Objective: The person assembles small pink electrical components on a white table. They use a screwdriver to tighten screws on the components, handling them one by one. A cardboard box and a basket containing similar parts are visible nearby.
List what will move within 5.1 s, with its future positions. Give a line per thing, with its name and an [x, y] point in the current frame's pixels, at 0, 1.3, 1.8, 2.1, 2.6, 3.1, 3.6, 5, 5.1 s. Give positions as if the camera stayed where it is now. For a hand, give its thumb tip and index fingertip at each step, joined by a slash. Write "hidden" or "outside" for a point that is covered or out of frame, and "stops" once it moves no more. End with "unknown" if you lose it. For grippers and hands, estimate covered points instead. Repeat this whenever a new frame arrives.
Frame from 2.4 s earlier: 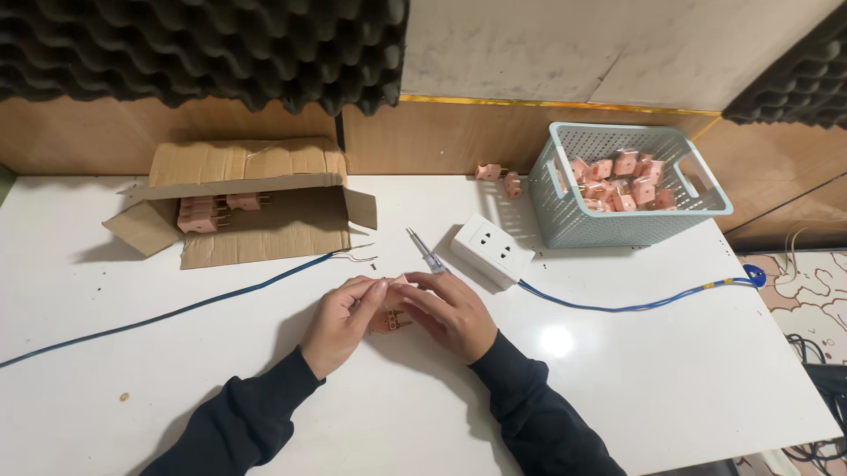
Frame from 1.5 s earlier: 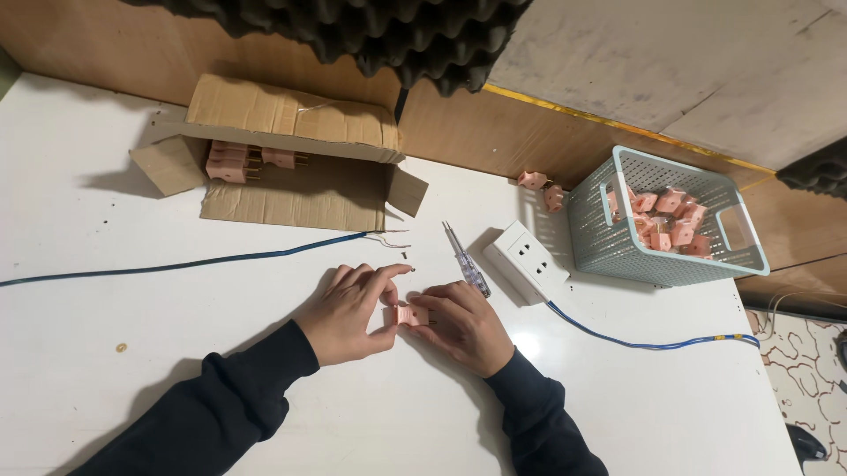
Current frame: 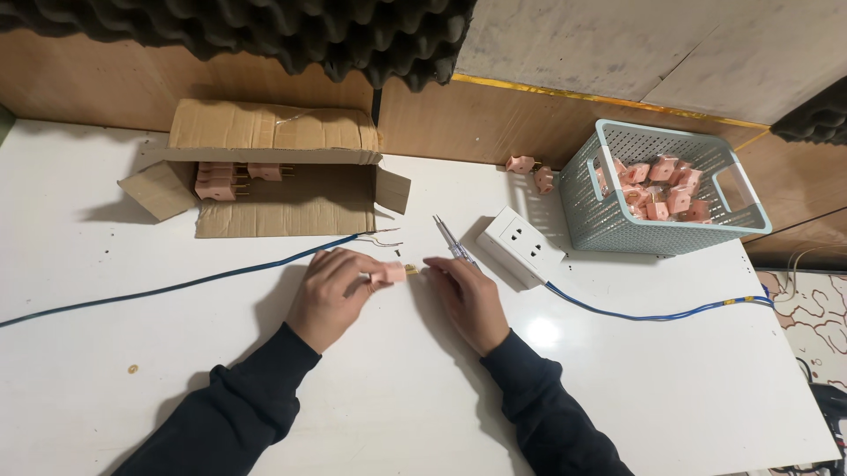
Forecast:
pink two-pin plug: [389, 274] [411, 297] [412, 301] [413, 295] [411, 290] [391, 267] [385, 258] [393, 271] [392, 268]
left hand: [384, 278]/[379, 274] [395, 292]/[399, 306] [402, 296]/[412, 301] [404, 293]/[409, 287] [401, 292]/[408, 281] [385, 276]/[388, 257] [381, 274]/[376, 255] [396, 286]/[395, 273] [394, 286]/[392, 273]
right hand: [432, 274]/[427, 263] [410, 297]/[410, 280] [407, 301]/[406, 281] [417, 260]/[411, 253] [401, 266]/[400, 260] [413, 264]/[408, 261] [415, 266]/[415, 263] [404, 274]/[417, 262] [418, 271]/[434, 251]

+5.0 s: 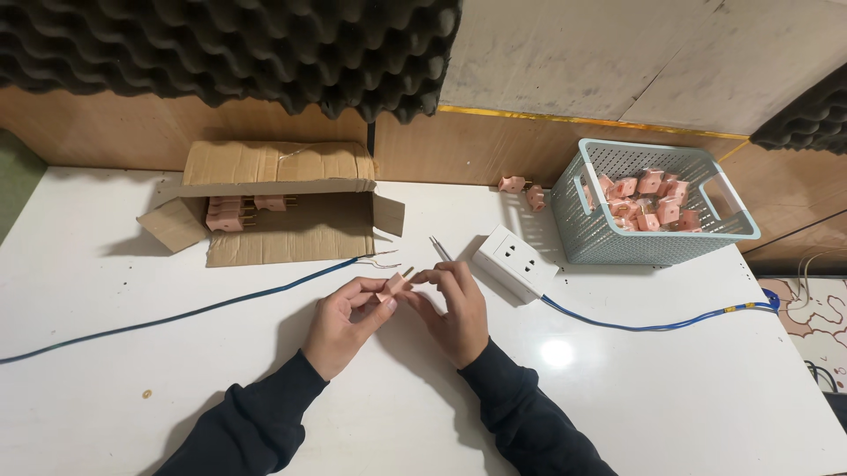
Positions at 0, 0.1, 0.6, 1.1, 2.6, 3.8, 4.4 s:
pink two-pin plug: [393, 287] [393, 284] [377, 270] [374, 270] [377, 274] [391, 307] [401, 319]
clear-handled screwdriver: [442, 253] [442, 253] [453, 265] [425, 303] [432, 297] [403, 322] [397, 324]
left hand: [397, 302]/[397, 289] [395, 301]/[393, 289] [378, 282]/[376, 272] [375, 281]/[372, 273] [382, 291]/[371, 282] [382, 310]/[369, 324] [387, 321]/[382, 331]
right hand: [405, 290]/[416, 277] [418, 286]/[432, 267] [466, 282]/[471, 276] [424, 311]/[430, 301] [427, 311]/[424, 303] [422, 321]/[428, 314] [430, 322]/[412, 327]

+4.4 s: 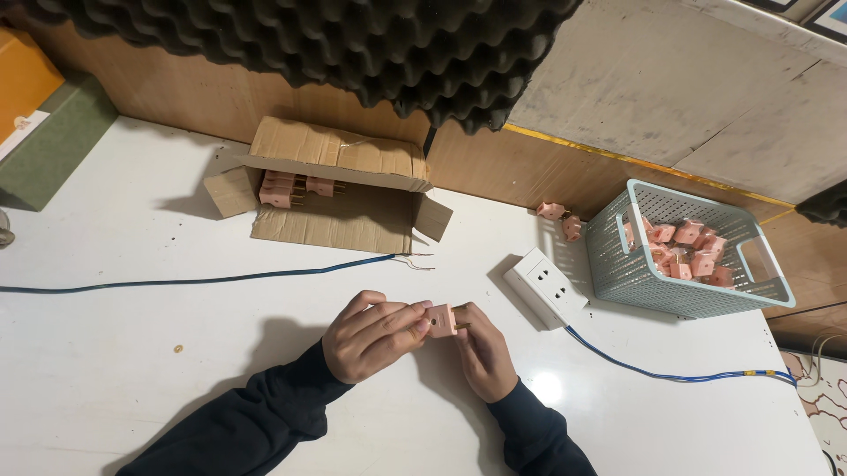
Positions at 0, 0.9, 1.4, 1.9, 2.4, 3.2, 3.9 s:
pink two-pin plug: [439, 320] [434, 314] [430, 310] [424, 294] [413, 268] stops
left hand: [425, 319]/[420, 328] [420, 312]/[417, 319] [417, 306]/[414, 316] [413, 305]/[403, 299] [409, 282]/[416, 262] [414, 290]/[415, 276] [412, 288]/[410, 283]
right hand: [460, 328]/[439, 331] [461, 327]/[449, 325] [443, 337]/[448, 332] [448, 330]/[437, 347] [457, 322]/[459, 306] [453, 324]/[454, 314] [459, 310]/[458, 329]

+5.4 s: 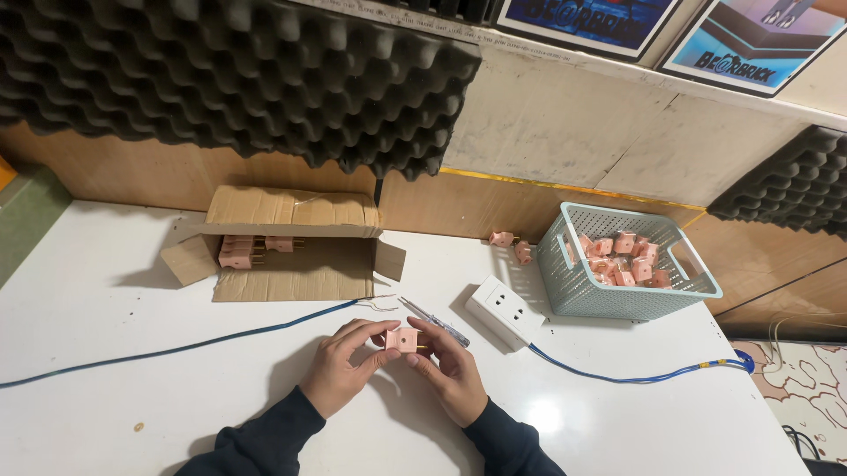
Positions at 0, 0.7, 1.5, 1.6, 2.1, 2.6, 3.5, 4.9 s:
pink two-pin plug: [402, 340] [413, 318] [297, 276] [295, 262] [277, 251] [276, 249] [319, 246] [319, 246]
pink two-pin plug: [523, 251] [523, 251] [523, 251] [523, 251] [523, 251] [523, 251] [540, 255] [396, 340]
left hand: [397, 353]/[398, 327] [386, 335]/[368, 295] [384, 336]/[364, 297] [385, 333]/[365, 298] [381, 355]/[372, 302] [374, 350]/[374, 301] [393, 324]/[386, 284] [407, 350]/[403, 320]
right hand: [409, 356]/[409, 321] [421, 333]/[426, 305] [307, 279]/[318, 271] [309, 269]/[313, 254] [291, 257]/[297, 249] [291, 256]/[295, 245] [545, 253]/[553, 244] [464, 339]/[465, 328]

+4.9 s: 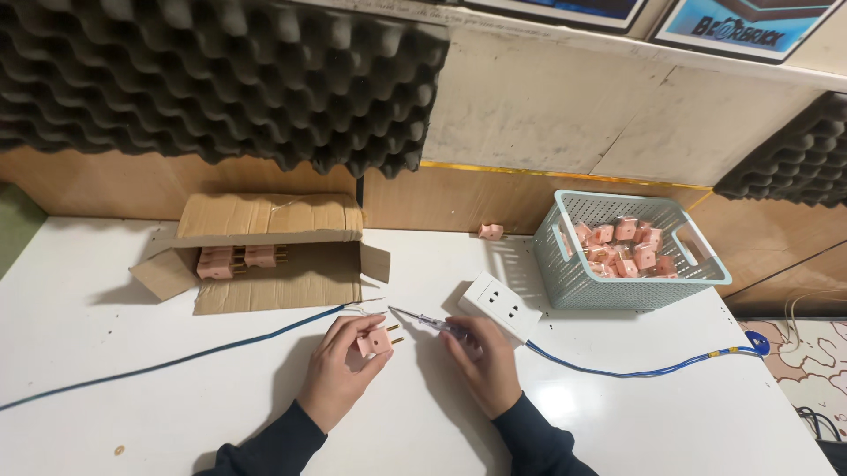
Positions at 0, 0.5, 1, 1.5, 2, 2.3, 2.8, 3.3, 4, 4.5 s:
clear-handled screwdriver: [435, 324] [468, 333] [446, 350] [438, 358] [423, 352] [421, 351] [415, 353] [424, 352] stops
pink two-pin plug: [375, 342] [393, 353] [401, 368] stops
left hand: [387, 352]/[381, 322] [404, 375]/[397, 331] [410, 381]/[409, 358] [410, 385]/[406, 361] [411, 383]/[405, 368] [410, 385]/[403, 374] [409, 383]/[399, 381] [409, 382]/[408, 362] [409, 385]/[408, 328] [407, 383]/[407, 328]
right hand: [446, 337]/[448, 326] [490, 339]/[481, 326] [463, 350]/[453, 330] [440, 359]/[440, 333] [423, 346]/[412, 326] [406, 361]/[410, 322] [415, 351]/[397, 328] [420, 350]/[414, 326] [416, 354]/[415, 327] [426, 347]/[421, 328]

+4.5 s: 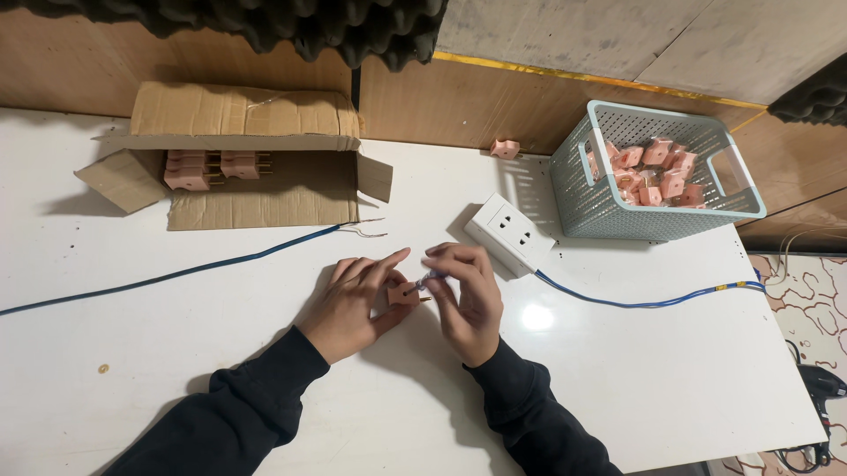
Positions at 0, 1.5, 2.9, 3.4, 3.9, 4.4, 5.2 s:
clear-handled screwdriver: [425, 280] [457, 267] [435, 266] [431, 280] [475, 266] [453, 250] [452, 275]
pink two-pin plug: [404, 294] [389, 279] [407, 286] [408, 296] [447, 279] [392, 269] [392, 268]
left hand: [408, 310]/[409, 254] [380, 270]/[388, 249] [401, 298]/[403, 254] [397, 304]/[407, 251] [401, 316]/[402, 248] [398, 288]/[388, 251] [398, 285]/[389, 244]
right hand: [432, 276]/[428, 256] [474, 264]/[485, 246] [401, 298]/[429, 273] [416, 295]/[433, 294] [465, 272]/[465, 283] [459, 273]/[458, 255] [446, 282]/[444, 266]

